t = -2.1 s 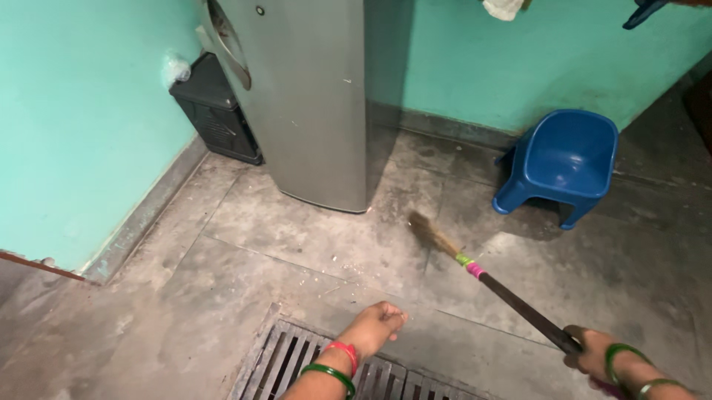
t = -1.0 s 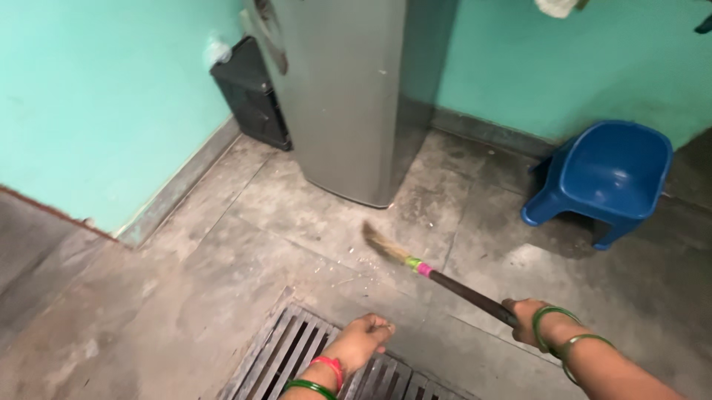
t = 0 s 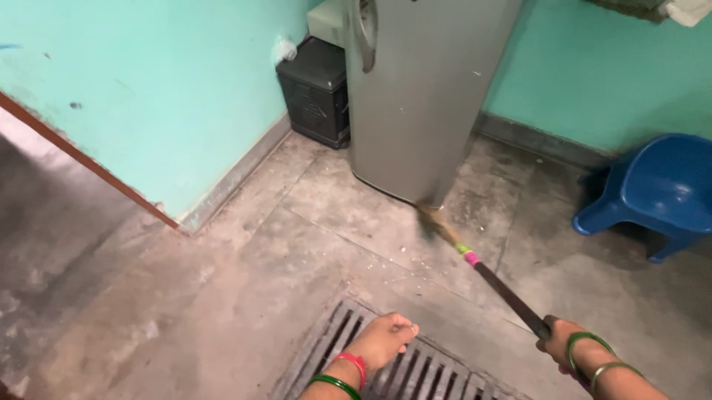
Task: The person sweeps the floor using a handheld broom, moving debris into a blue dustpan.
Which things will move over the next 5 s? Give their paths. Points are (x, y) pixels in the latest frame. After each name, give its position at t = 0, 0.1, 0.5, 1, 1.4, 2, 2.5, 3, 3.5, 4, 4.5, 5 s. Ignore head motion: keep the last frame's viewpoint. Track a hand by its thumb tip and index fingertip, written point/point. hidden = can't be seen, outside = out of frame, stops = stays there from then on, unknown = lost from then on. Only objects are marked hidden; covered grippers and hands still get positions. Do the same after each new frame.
grass broom with dark handle and pink-green bands: (497, 286) (493, 286) (410, 286) (489, 323) (460, 356) (448, 323) (387, 312) (497, 350) (447, 397) (369, 335) (445, 350) (348, 318)
left hand: (417, 328)/(412, 329) (401, 332)/(397, 332) (339, 329)/(340, 329) (359, 329)/(362, 330) (365, 346)/(366, 345) (356, 348)/(358, 348) (344, 345)/(346, 346) (395, 358)/(394, 358) (393, 384)/(390, 386) (367, 358)/(366, 363) (371, 362)/(369, 365) (342, 347)/(341, 352)
right hand: (540, 341)/(542, 337) (522, 337)/(527, 335) (463, 339)/(461, 319) outside outside outside/(490, 392) (439, 379)/(443, 351) outside outside outside/(414, 385) outside (416, 387)/(413, 346)

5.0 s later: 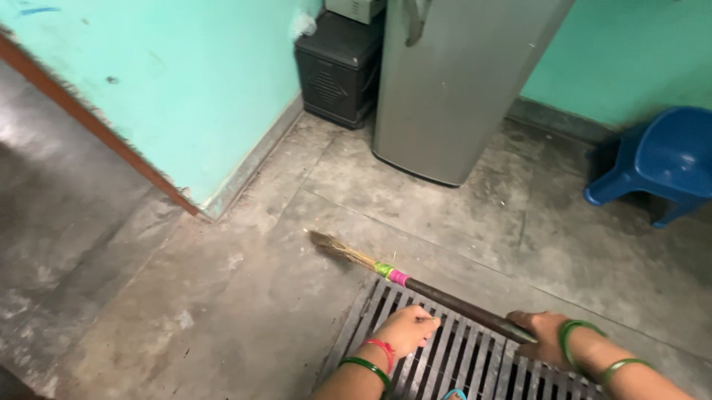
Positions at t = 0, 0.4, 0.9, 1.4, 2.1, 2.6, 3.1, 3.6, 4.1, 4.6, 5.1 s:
grass broom with dark handle and pink-green bands: (434, 294) (398, 283) (401, 237) (400, 203) (399, 194) (399, 172) (403, 141) (393, 154) (407, 177) (431, 221) (366, 228)
left hand: (437, 322)/(431, 327) (420, 309)/(414, 313) (378, 294)/(372, 299) (322, 224)/(327, 229) (305, 200)/(307, 207) (306, 193)/(308, 199) (307, 187)/(309, 197) (295, 192)/(297, 199) (292, 193)/(296, 201) (281, 225)/(286, 233) (289, 228)/(294, 235)
right hand: (521, 352)/(505, 315) (492, 312)/(467, 279) (472, 223)/(455, 221) (452, 182)/(437, 182) (447, 169)/(434, 170) (449, 151)/(439, 150) (460, 134)/(457, 126) (442, 157)/(444, 146) (457, 187)/(462, 182) (467, 249)/(463, 234) (421, 252)/(413, 230)

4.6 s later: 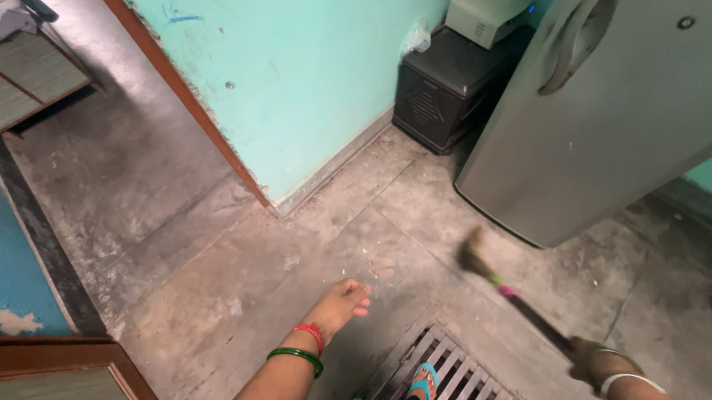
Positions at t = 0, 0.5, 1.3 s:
grass broom with dark handle and pink-green bands: (527, 311) (456, 309) (461, 352)
right hand: (570, 367)/(565, 340) (522, 369)/(513, 332) outside/(521, 374)

